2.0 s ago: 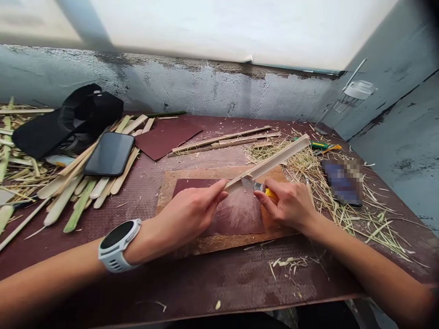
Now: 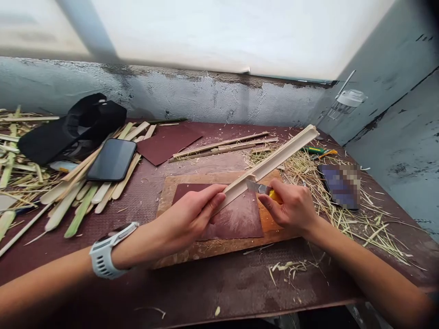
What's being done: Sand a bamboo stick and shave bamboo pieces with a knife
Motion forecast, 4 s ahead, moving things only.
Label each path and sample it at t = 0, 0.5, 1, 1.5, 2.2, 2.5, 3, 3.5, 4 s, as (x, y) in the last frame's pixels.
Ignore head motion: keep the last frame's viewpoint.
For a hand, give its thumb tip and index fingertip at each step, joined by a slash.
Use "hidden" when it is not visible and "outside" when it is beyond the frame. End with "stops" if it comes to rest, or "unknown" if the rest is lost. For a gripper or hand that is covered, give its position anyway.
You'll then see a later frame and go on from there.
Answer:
long split bamboo strip: (233, 192) (230, 192) (226, 192) (227, 191) (230, 194) (229, 190) (228, 189) (225, 197) (227, 198)
yellow-handled utility knife: (272, 193) (270, 192) (300, 171) (271, 190) (268, 192) (268, 189) (265, 193) (264, 195) (265, 197)
left hand: (228, 197)/(230, 204) (225, 198)/(230, 201) (224, 197)/(224, 206) (219, 198)/(225, 196) (222, 201)/(229, 199) (220, 197)/(227, 195) (214, 200)/(225, 192) (228, 201)/(220, 213) (231, 204)/(227, 210)
right hand: (257, 198)/(270, 200) (256, 193)/(272, 195) (283, 166)/(293, 175) (259, 192)/(272, 196) (255, 195)/(272, 197) (254, 191)/(269, 190) (252, 194)/(268, 197) (253, 198)/(266, 198) (254, 199)/(267, 200)

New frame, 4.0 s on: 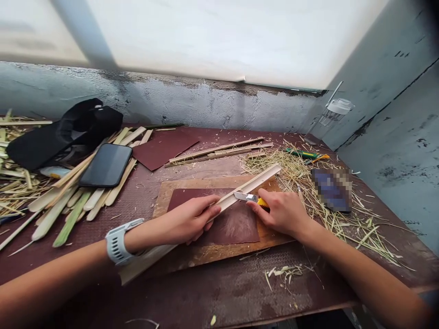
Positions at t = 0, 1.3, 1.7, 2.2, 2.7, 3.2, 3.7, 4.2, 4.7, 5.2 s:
long split bamboo strip: (223, 203) (221, 204) (221, 202) (221, 205) (222, 207) (217, 191) (224, 202) (228, 200) (224, 197) (224, 196)
yellow-handled utility knife: (261, 201) (261, 199) (261, 198) (262, 199) (266, 196) (286, 181) (265, 197) (263, 194) (262, 191) (262, 194)
left hand: (227, 209)/(223, 215) (227, 207)/(225, 211) (226, 206)/(216, 215) (225, 208)/(214, 219) (226, 209)/(218, 220) (214, 204)/(210, 209) (222, 213)/(220, 213) (224, 211)/(229, 206) (222, 206)/(225, 206) (221, 206)/(226, 202)
right hand: (250, 203)/(263, 204) (250, 201)/(264, 202) (250, 201)/(265, 201) (251, 203)/(261, 201) (252, 200)/(263, 201) (275, 178)/(281, 182) (253, 200)/(267, 204) (250, 198)/(263, 200) (249, 194)/(261, 192) (249, 196)/(262, 201)

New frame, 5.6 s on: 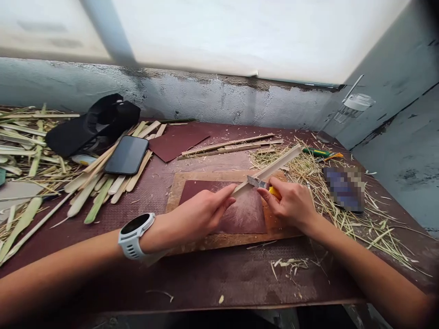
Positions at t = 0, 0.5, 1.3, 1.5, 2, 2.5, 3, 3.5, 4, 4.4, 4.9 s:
long split bamboo strip: (239, 190) (238, 189) (237, 190) (237, 195) (241, 206) (240, 194) (235, 189) (234, 187) (228, 176) (234, 181) (238, 183)
yellow-handled utility knife: (272, 189) (271, 186) (270, 191) (270, 192) (272, 193) (275, 189) (276, 185) (278, 181) (296, 167) (279, 188) (276, 189)
left hand: (234, 202)/(241, 193) (234, 199)/(240, 192) (235, 199)/(241, 193) (238, 209)/(242, 193) (243, 217)/(248, 191) (239, 206)/(246, 196) (224, 199)/(232, 191) (228, 194)/(236, 191) (209, 187)/(226, 171) (224, 190)/(235, 177) (216, 196)/(236, 175)
right hand: (258, 191)/(271, 195) (258, 190)/(272, 191) (259, 195)/(269, 198) (259, 194)/(269, 199) (260, 194)/(270, 202) (262, 191)/(272, 196) (265, 188)/(275, 187) (266, 184)/(277, 184) (285, 168)/(294, 173) (266, 189)/(271, 187) (264, 190)/(273, 192)

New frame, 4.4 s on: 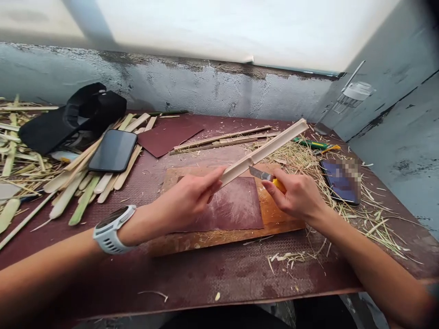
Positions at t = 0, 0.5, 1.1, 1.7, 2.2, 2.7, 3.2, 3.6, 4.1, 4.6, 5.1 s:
long split bamboo strip: (228, 176) (233, 178) (234, 182) (231, 182) (229, 179) (230, 176) (225, 168) (229, 176) (235, 191) (237, 191) (233, 189)
yellow-handled utility knife: (276, 182) (273, 183) (272, 185) (272, 179) (270, 176) (271, 175) (275, 169) (282, 177) (280, 182) (278, 187) (278, 182)
left hand: (218, 186)/(230, 172) (210, 192)/(230, 170) (212, 198)/(234, 176) (219, 193)/(233, 180) (214, 190)/(232, 172) (210, 188)/(229, 172) (205, 182)/(222, 168) (220, 186)/(230, 174) (233, 201)/(241, 186) (229, 203)/(241, 187) (230, 199)/(240, 188)
right hand: (262, 184)/(268, 182) (261, 185)/(270, 187) (259, 187)/(270, 189) (260, 181)/(271, 181) (258, 178)/(269, 178) (258, 178)/(270, 178) (273, 167)/(281, 171) (269, 178)/(275, 178) (263, 183)/(275, 184) (261, 187)/(279, 191) (261, 183)/(279, 186)

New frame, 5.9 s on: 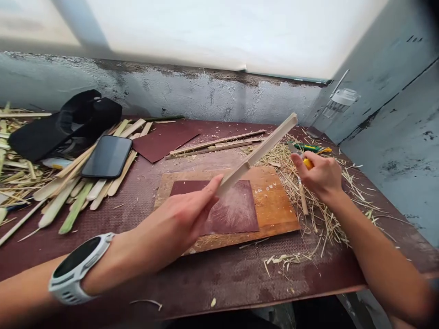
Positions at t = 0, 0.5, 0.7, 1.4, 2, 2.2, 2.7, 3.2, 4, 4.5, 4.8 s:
long split bamboo strip: (226, 185) (230, 189) (232, 190) (231, 190) (233, 189) (234, 186) (231, 186) (227, 188) (234, 194) (231, 185) (230, 184)
yellow-handled utility knife: (306, 162) (273, 186) (275, 185) (271, 187) (272, 184) (275, 180) (278, 183) (276, 179) (271, 189) (270, 180) (269, 180)
left hand: (210, 202)/(223, 173) (219, 205)/(233, 183) (220, 206)/(233, 183) (220, 204)/(233, 184) (219, 207)/(234, 183) (216, 204)/(233, 180) (217, 204)/(231, 179) (219, 204)/(231, 184) (213, 214)/(236, 188) (209, 204)/(231, 182) (213, 201)/(228, 179)
right hand: (284, 159)/(297, 172) (257, 187)/(271, 190) (255, 186)/(272, 189) (255, 188)/(272, 193) (255, 185)/(272, 188) (255, 183)/(273, 184) (261, 184)/(274, 187) (266, 175)/(280, 179) (255, 191)/(269, 193) (251, 182)/(268, 185) (251, 181)/(267, 182)

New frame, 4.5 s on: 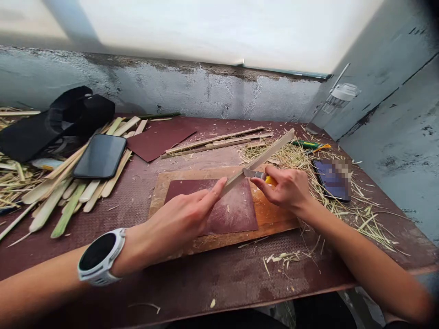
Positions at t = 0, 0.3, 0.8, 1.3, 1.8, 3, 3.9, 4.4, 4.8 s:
left hand: (207, 206)/(228, 182) (210, 202)/(225, 179) (214, 203)/(227, 180) (219, 202)/(228, 182) (218, 206)/(232, 184) (216, 204)/(228, 183) (221, 198)/(229, 187) stops
right hand: (249, 182)/(267, 184) (249, 180)/(265, 181) (258, 183)/(270, 188) (257, 178)/(270, 182) (251, 185)/(264, 189) (260, 177)/(273, 184) (246, 180)/(261, 181) (248, 182)/(263, 182) (249, 184)/(265, 183)

